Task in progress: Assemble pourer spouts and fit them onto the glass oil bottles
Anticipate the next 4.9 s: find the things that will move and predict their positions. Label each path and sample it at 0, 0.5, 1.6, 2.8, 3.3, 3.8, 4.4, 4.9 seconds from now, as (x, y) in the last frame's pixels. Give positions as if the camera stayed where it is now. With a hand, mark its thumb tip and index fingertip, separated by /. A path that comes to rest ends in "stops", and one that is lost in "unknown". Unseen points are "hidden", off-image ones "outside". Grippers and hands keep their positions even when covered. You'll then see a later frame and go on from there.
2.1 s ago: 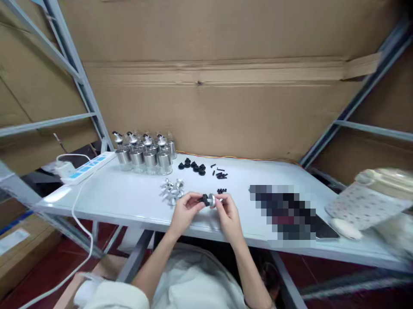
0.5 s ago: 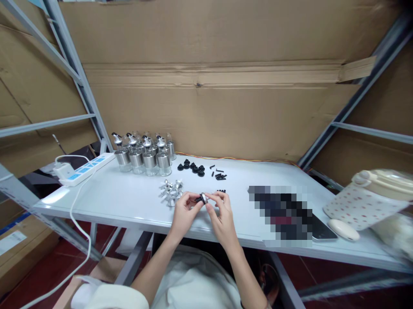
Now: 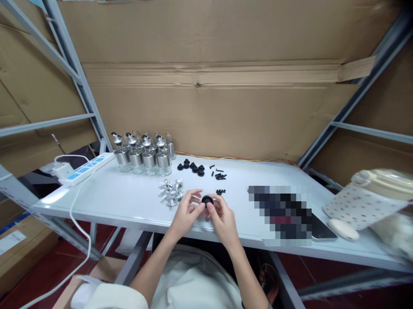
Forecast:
black ribbed stopper: (207, 200) (207, 206) (208, 207) stops
left hand: (204, 203)/(204, 194) (209, 211)/(204, 203) (207, 206)/(203, 207) (209, 207)/(209, 214) (213, 214)/(204, 207) (209, 209)/(208, 205) (208, 210)/(210, 198) (209, 214)/(214, 203)
right hand: (208, 203)/(206, 199) (207, 212)/(204, 202) (206, 209)/(204, 206) (211, 206)/(206, 206) (215, 206)/(208, 198) (208, 209)/(209, 204) (214, 204)/(209, 202) (219, 166)/(214, 169)

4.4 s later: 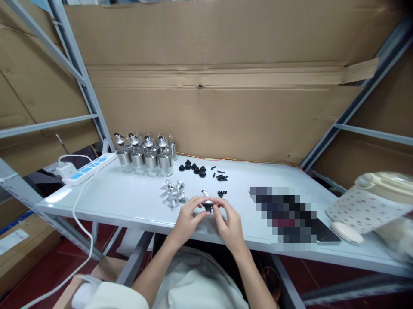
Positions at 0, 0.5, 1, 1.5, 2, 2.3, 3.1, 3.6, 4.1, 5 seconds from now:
silver pourer spout: (207, 198) (209, 201) (210, 202) (206, 201) (205, 204) (208, 208) (210, 209) (210, 211) (204, 204) (207, 208)
small black spout lever: (214, 174) (214, 174) (213, 182) (212, 193) (215, 200) (214, 201) (213, 200) (214, 202) (206, 195) (209, 199)
left hand: (209, 211)/(211, 199) (210, 215)/(215, 204) (210, 216)/(216, 205) (209, 212)/(210, 202) (207, 211)/(207, 194) (209, 216)/(214, 199) (214, 219)/(214, 197) (214, 221)/(214, 198) (207, 211)/(203, 192) (210, 216)/(206, 196)
right hand: (215, 205)/(210, 202) (220, 167)/(215, 170) unknown

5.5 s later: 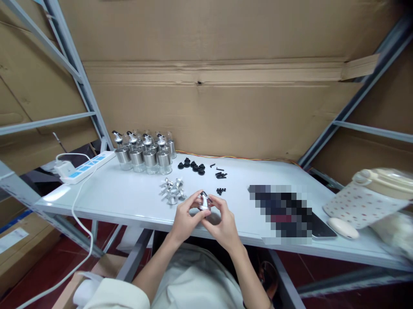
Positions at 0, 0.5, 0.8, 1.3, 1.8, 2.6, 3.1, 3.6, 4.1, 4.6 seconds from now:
silver pourer spout: (205, 203) (204, 201) (210, 197) (213, 198) (214, 199) (231, 198) (233, 187) (212, 178) stops
black ribbed stopper: hidden hidden (210, 205) (212, 205) (213, 205) (227, 205) (227, 190) hidden hidden hidden
small black spout lever: (205, 194) (206, 193) (212, 190) (214, 191) (223, 192) (236, 193) (244, 182) (218, 170) (216, 169) hidden
steel-sleeved glass oil bottle: hidden hidden hidden hidden hidden (208, 194) (210, 203) (207, 203) stops
glass oil bottle with spout: (163, 160) (163, 160) (163, 160) (163, 160) (163, 160) (163, 160) (163, 160) (163, 160) (163, 153) (166, 150)
left hand: (207, 209)/(203, 191) (207, 207)/(204, 188) (204, 195)/(208, 183) (176, 133)/(172, 129) (177, 127)/(176, 126) (211, 174)/(201, 176) (216, 190)/(205, 184) (208, 194)/(204, 176) (174, 165)/(166, 153) (169, 153)/(169, 146)
right hand: (203, 213)/(207, 197) (207, 211)/(201, 203) (210, 208)/(205, 200) (211, 207)/(207, 199) (213, 206)/(209, 198) (226, 206)/(225, 200) (230, 204)/(235, 184) (210, 190)/(207, 175) (205, 185)/(205, 177) (204, 185)/(203, 182)

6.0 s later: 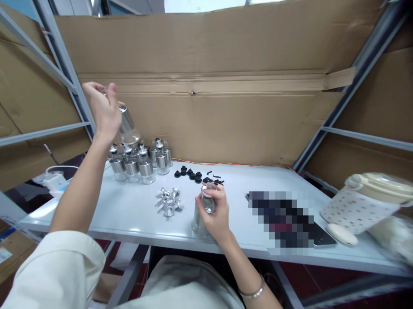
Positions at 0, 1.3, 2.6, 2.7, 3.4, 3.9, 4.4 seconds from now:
silver pourer spout: (208, 191) (209, 188) (212, 192) (214, 191) (220, 194) (164, 143) (160, 151)
small black spout lever: hidden hidden hidden hidden (221, 185) (162, 134) hidden
steel-sleeved glass oil bottle: (202, 217) (201, 218) (207, 220) (210, 215) (216, 220) (169, 164) (161, 172)
steel-sleeved glass oil bottle: (126, 122) (146, 170) stops
left hand: (113, 85)/(107, 88) (138, 153)/(132, 147) (209, 203)/(209, 189) (210, 205)/(209, 189) (222, 228)/(215, 188) (178, 169)/(158, 143) (165, 167)/(158, 149)
right hand: (200, 198)/(204, 193) (201, 199)/(204, 193) (207, 203)/(214, 196) (209, 206)/(221, 198) (230, 213)/(230, 203) (228, 211)/(230, 203) (225, 211)/(227, 204)

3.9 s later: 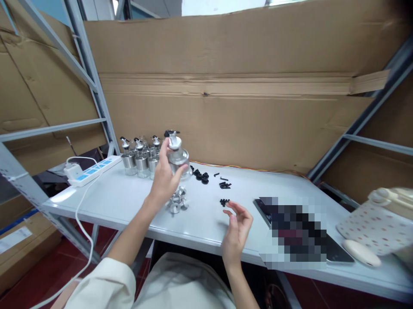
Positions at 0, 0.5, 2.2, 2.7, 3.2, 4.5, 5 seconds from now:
silver pourer spout: (174, 141) (169, 149) stops
steel-sleeved glass oil bottle: (179, 161) (169, 169) stops
pair of steel-sleeved glass bottles: hidden hidden hidden (102, 121) (122, 163) (139, 164) (139, 161)
left hand: (186, 167)/(169, 140) (173, 165)/(167, 147) (148, 139)/(141, 139) (114, 100)/(98, 100) (130, 149)/(125, 149) (154, 161)/(158, 148) (174, 181)/(173, 163)
right hand: (234, 214)/(236, 206) (231, 213)/(233, 207) (222, 213)/(218, 213) (219, 214)/(215, 214) (217, 215)/(213, 215) stops

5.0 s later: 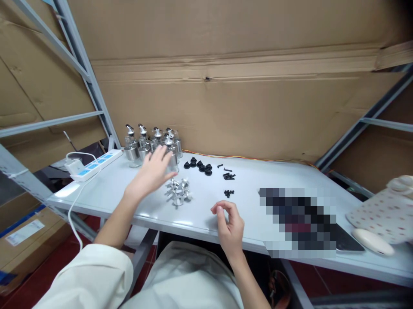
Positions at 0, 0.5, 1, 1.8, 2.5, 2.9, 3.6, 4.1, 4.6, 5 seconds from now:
silver pourer spout: hidden (178, 201) (178, 201) (176, 203) (170, 196) (198, 206) (210, 207) stops
left hand: (177, 174)/(175, 155) (226, 226)/(248, 217) (217, 225)/(238, 207) (181, 206)/(179, 191) (175, 197)/(175, 192) (196, 207)/(202, 203) (211, 216)/(213, 209) (210, 214)/(215, 206) stops

